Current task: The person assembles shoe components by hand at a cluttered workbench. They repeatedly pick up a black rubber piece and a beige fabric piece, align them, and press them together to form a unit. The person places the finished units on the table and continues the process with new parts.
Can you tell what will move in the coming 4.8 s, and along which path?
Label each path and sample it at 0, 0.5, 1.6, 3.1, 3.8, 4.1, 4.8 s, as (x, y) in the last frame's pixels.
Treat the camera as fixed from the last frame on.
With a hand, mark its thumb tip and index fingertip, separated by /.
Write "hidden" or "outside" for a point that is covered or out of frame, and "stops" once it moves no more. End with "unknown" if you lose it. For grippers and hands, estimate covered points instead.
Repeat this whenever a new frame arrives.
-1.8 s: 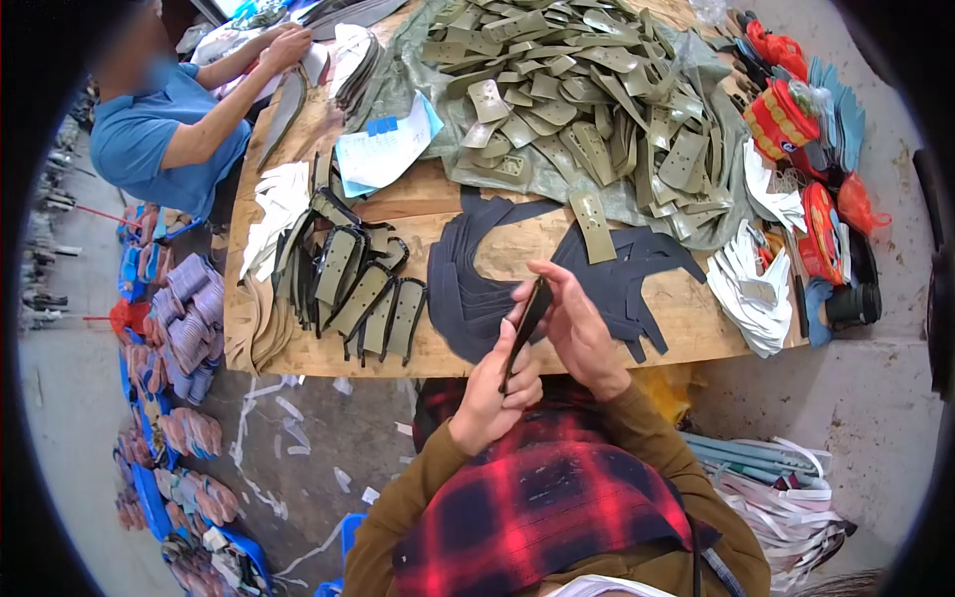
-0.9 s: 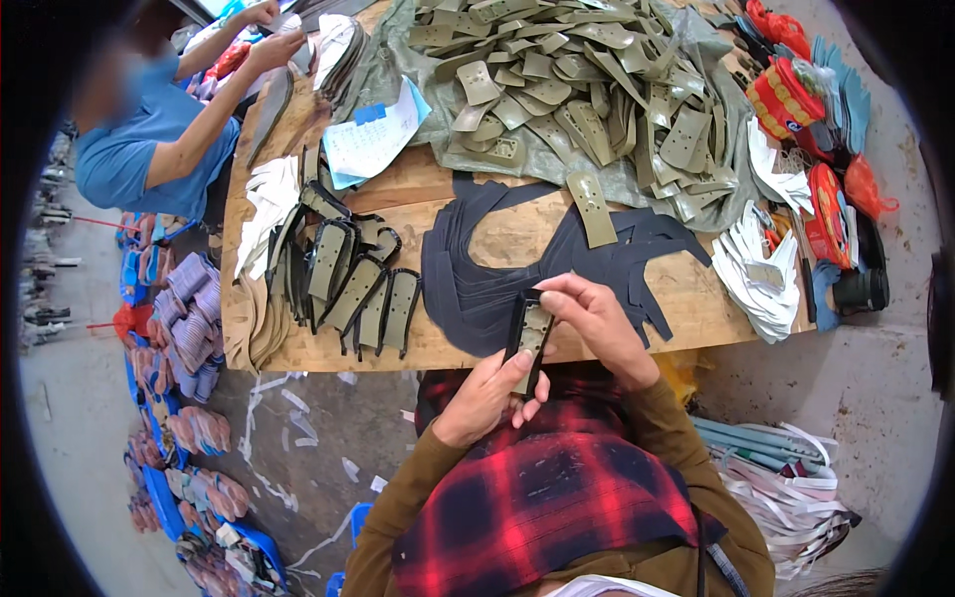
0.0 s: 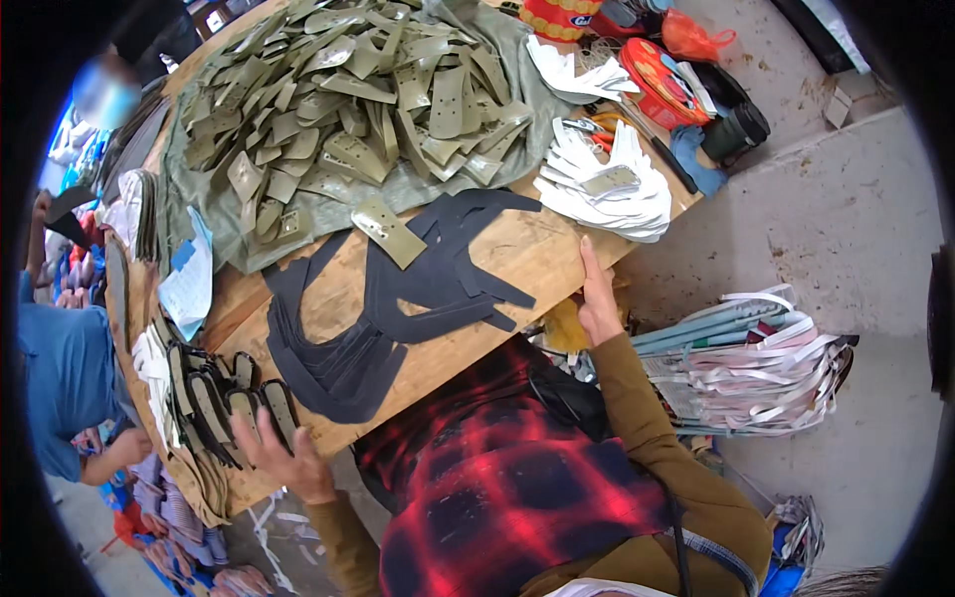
olive perforated plate: (388, 233) (388, 233) (321, 160) (326, 196) stops
black curved strip: hidden hidden (442, 270) (415, 291) (315, 322) (319, 388) (299, 428)
left hand: (301, 428)/(258, 410) (319, 449)/(312, 448) (477, 323)/(443, 286) (342, 296)/(350, 287) (331, 342)/(334, 315) (319, 403)/(316, 374) (269, 433)/(287, 402)
right hand: (583, 241)/(578, 237) (584, 295)/(589, 318) (353, 168)/(338, 126) (466, 226)/(450, 225) (480, 91)/(480, 93) (460, 88)/(486, 79) (519, 74)/(514, 84)

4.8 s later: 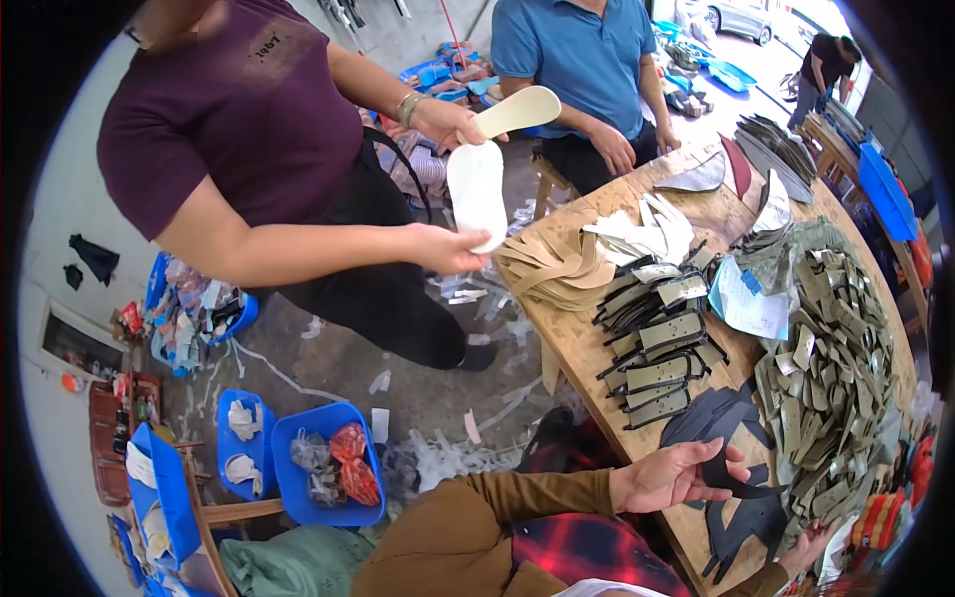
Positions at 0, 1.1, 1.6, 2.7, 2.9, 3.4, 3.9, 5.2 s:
black curved strip: (721, 469) (716, 447) (721, 458) (724, 456) (724, 455) (725, 455) (731, 459) (737, 487)
olive perforated plate: hidden hidden (760, 494) (741, 499) (741, 497) (741, 495) (721, 516) (729, 511)
left hand: (716, 440)/(738, 460) (708, 417)/(735, 425) (721, 449)/(740, 456) (718, 456)/(737, 461) (717, 453)/(738, 458) (717, 454)/(737, 459) (726, 460)/(722, 464) (731, 496)/(734, 498)
right hand: (836, 521)/(829, 519) (811, 520)/(816, 502) (745, 504)/(764, 488) (731, 504)/(752, 491) (731, 501)/(752, 490) (731, 498)/(753, 487) (716, 519)/(740, 511) (709, 521)/(729, 508)

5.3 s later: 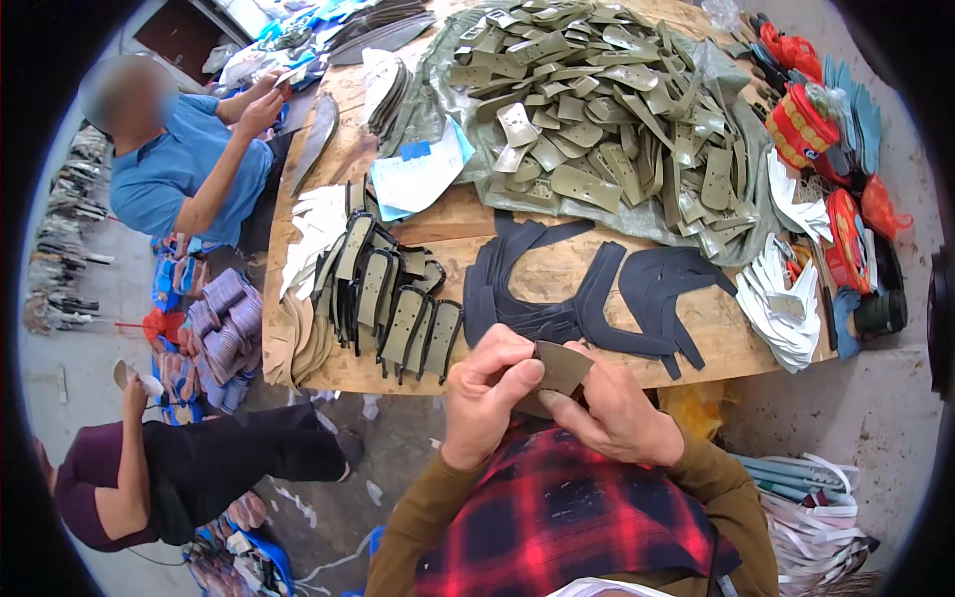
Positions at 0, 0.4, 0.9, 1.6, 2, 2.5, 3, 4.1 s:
black curved strip: (539, 348) (544, 349) (550, 350) (523, 310) (555, 346) (554, 347) (559, 355) (562, 453)
olive perforated plate: (555, 372) (553, 378) (569, 360) (516, 398) (530, 401) (542, 374) (552, 374) (562, 405)
left hand: (538, 363)/(546, 361) (535, 332)/(546, 355) (550, 387)/(548, 366) (526, 390)/(513, 362) (532, 404)/(520, 384) (527, 384)/(526, 364) (536, 377)/(534, 365) (574, 410)/(584, 396)
right hand: (552, 400)/(553, 370) (552, 399)/(550, 369) (567, 387)/(557, 354) (589, 350)/(571, 331) (544, 354)/(535, 355) (562, 347)/(554, 349) (585, 343)/(560, 352) (567, 340)/(576, 370)

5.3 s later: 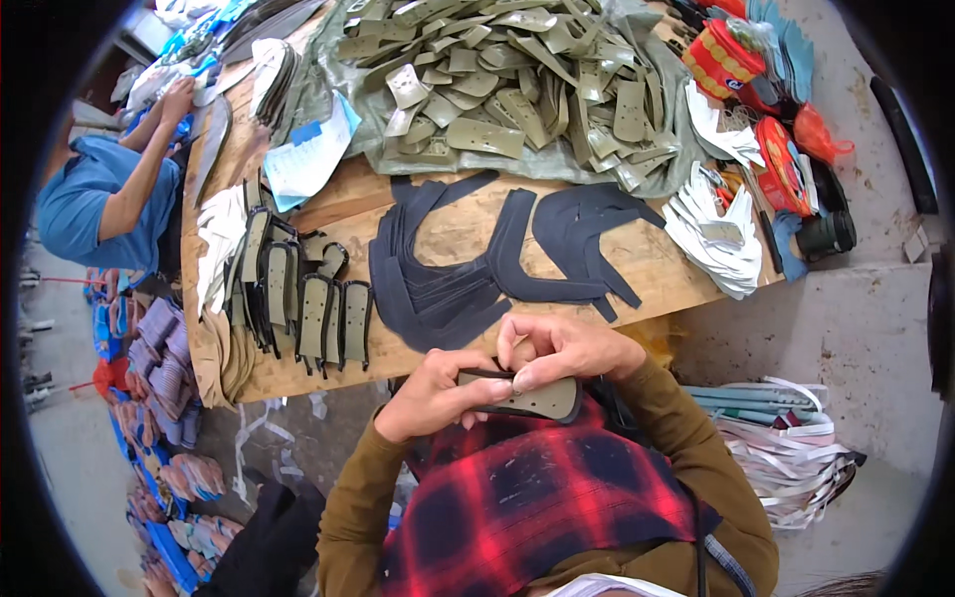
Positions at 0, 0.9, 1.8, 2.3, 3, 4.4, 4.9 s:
black curved strip: (576, 400) (559, 350) (510, 301) (513, 285) (499, 307) (228, 288) (238, 252)
olive perforated plate: (525, 396) (507, 351) (512, 339) (496, 324) (485, 340) (241, 308) (243, 284)
left hand: (506, 388)/(504, 389) (492, 354)/(491, 354) (510, 345)/(514, 340) (525, 364)/(510, 315) (453, 320)/(517, 348) (283, 305)/(247, 294) (304, 320)/(287, 306)
right hand: (516, 383)/(503, 366) (509, 312)/(520, 318) (518, 275)/(498, 301) (538, 289)/(482, 258) (517, 282)/(499, 293) (485, 291)/(471, 295) (613, 235)/(608, 226)

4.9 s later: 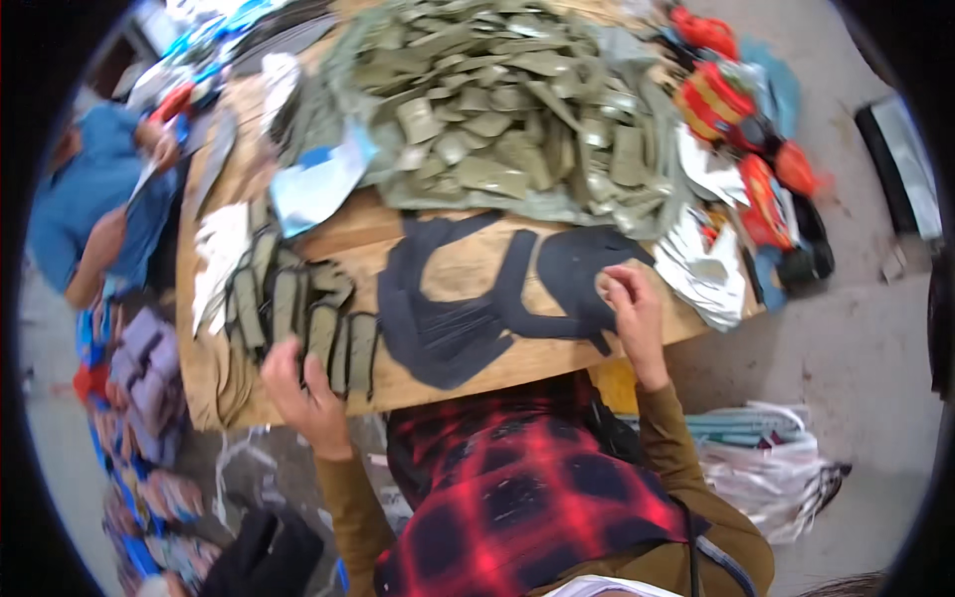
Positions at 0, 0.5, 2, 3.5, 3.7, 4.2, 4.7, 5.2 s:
black curved strip: (575, 261) (575, 261) (474, 378) (492, 355) (490, 353) (495, 366) (504, 377) (512, 387)
olive perforated plate: (628, 155) (628, 155) (626, 158) (559, 361) (558, 362) (580, 427) (552, 407) (545, 398)
left hand: (310, 355)/(294, 340) (561, 355)/(554, 324) (454, 374)/(480, 356) (489, 355)/(531, 338) (490, 354)/(532, 337) (517, 395)/(555, 364) (494, 378)/(494, 366) (507, 405)/(514, 388)
right hand: (612, 281)/(607, 272) (620, 280)/(625, 271) (624, 163)/(637, 157) (551, 382)/(554, 351) (548, 381)/(552, 349) (569, 418)/(577, 406) (557, 409)/(560, 396) (544, 406)/(549, 394)

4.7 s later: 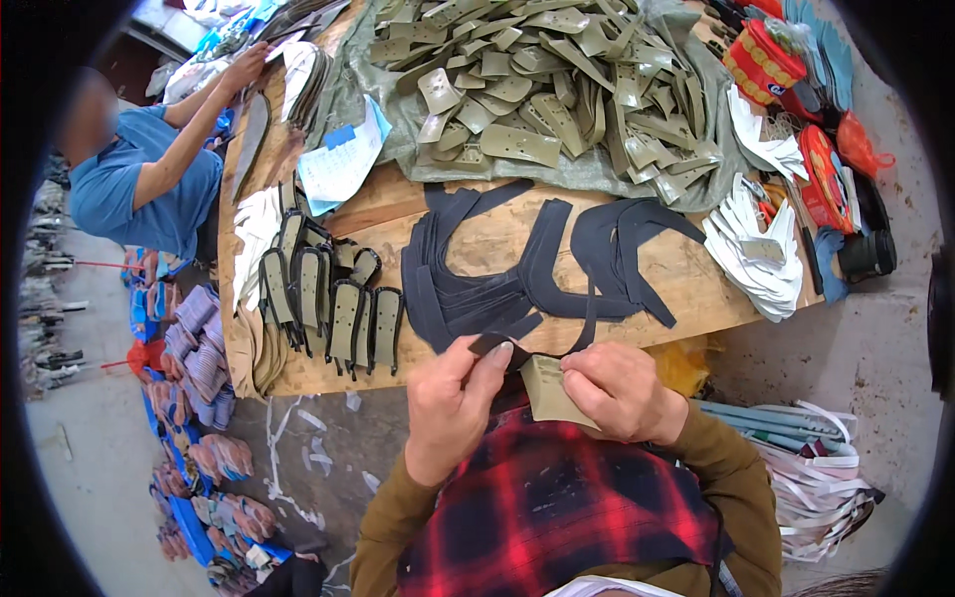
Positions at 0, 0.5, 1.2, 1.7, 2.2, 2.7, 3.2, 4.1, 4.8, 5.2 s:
black curved strip: (516, 352) (524, 363) (519, 340) (524, 328) (529, 319) (507, 299) (546, 317) (537, 333) (529, 412) (530, 431)
olive perforated plate: (555, 391) (548, 381) (541, 365) (521, 378) (549, 340) (516, 370) (514, 380) (528, 354) (523, 361) (530, 374)
left hand: (501, 354)/(503, 341) (509, 383)/(516, 366) (508, 360)/(527, 355) (525, 312)/(521, 346) (527, 360)/(529, 367) (508, 355)/(505, 324) (512, 378)/(496, 364) (505, 354)/(502, 347) (532, 363)/(534, 343) (539, 374)/(548, 364)
right hand: (569, 392)/(568, 379) (558, 386)/(560, 374) (539, 397)/(529, 351) (528, 399)/(518, 361) (546, 372)/(535, 338) (546, 371)/(544, 304) (533, 336)/(524, 334) (553, 336)/(530, 335) (536, 334)/(534, 344) (538, 311)/(547, 337)

